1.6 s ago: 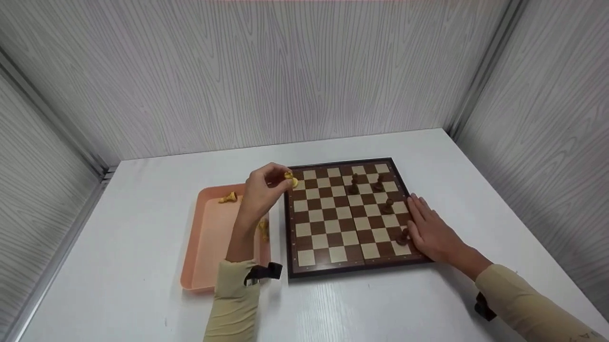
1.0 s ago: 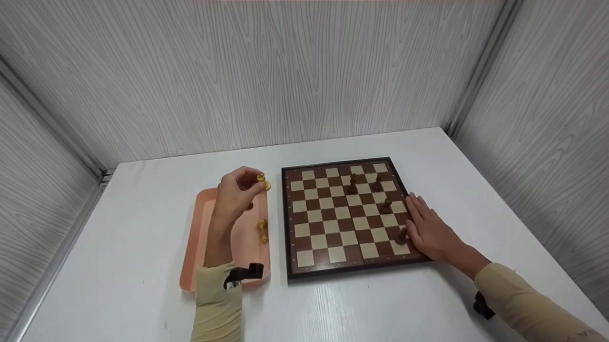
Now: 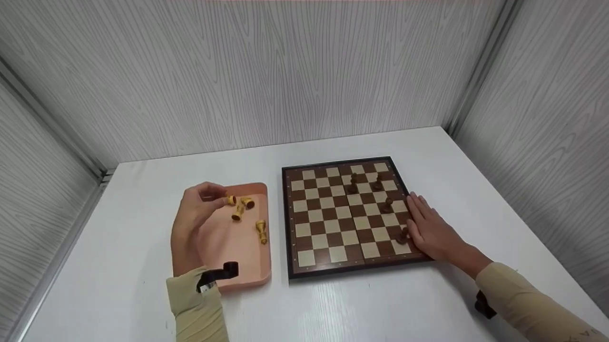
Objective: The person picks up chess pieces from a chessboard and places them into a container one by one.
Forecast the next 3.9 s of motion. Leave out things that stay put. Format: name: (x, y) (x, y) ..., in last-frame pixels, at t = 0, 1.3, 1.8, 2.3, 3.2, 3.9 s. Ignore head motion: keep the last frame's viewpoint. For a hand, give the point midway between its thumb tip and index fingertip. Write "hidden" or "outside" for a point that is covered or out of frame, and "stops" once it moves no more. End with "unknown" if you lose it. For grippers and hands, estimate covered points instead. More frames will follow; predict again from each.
left hand: (224, 191) (258, 178) (281, 177) (312, 186) (340, 176) (346, 173)

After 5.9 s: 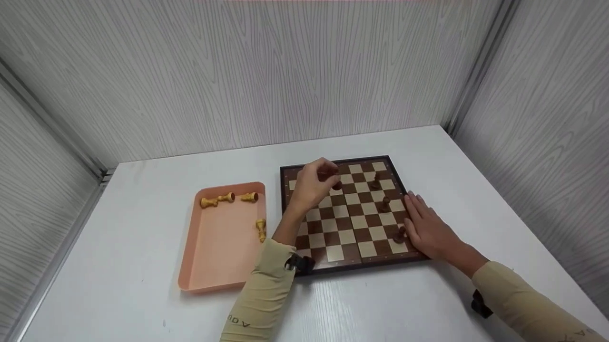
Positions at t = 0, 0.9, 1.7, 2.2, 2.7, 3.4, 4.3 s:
dark brown chess piece: (336, 182) (294, 190) (256, 193) (239, 200) (232, 213) stops
left hand: (335, 169) (292, 176) (254, 180) (236, 186) (229, 192) (236, 181) (277, 178)

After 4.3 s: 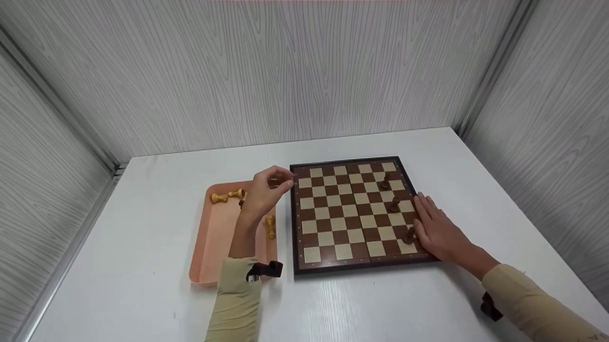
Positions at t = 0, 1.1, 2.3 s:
left hand: (289, 175) (337, 171) (369, 170)

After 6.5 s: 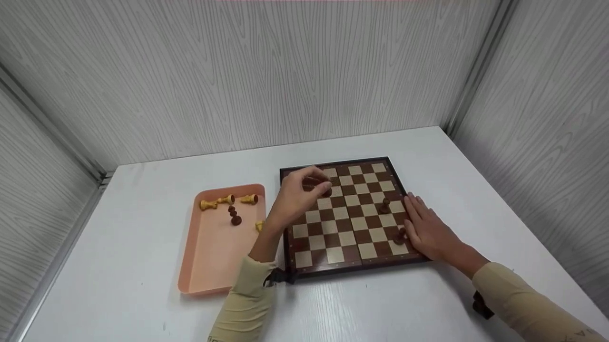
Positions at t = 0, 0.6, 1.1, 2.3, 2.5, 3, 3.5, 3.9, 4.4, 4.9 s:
dark brown chess piece: (325, 189) (295, 190) (266, 199) (217, 215) (222, 211) stops
left hand: (327, 178) (294, 180) (265, 187) (215, 197) (213, 198) (221, 194) (242, 195) (260, 197) (276, 195) (305, 192)

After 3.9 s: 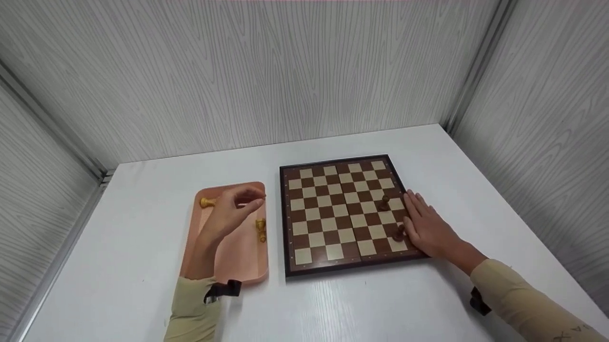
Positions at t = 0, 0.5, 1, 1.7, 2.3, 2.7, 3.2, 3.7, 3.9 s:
left hand: (260, 194) (275, 192) (305, 189) (344, 187) (367, 189) (376, 190) (383, 193) stops

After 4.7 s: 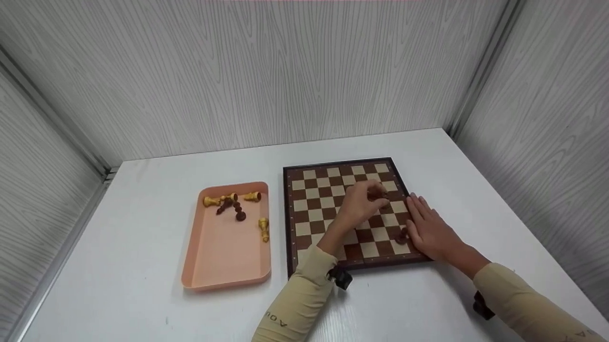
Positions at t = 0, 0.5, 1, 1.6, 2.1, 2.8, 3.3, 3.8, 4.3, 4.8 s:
dark brown chess piece: (383, 200) (374, 202) (355, 203) (298, 206) (262, 216) (239, 224) (228, 223) (224, 221) (224, 221) hidden
left hand: (382, 191) (373, 194) (353, 198) (294, 197) (257, 206) (234, 212) (224, 213) (227, 214) (236, 211) (262, 206)

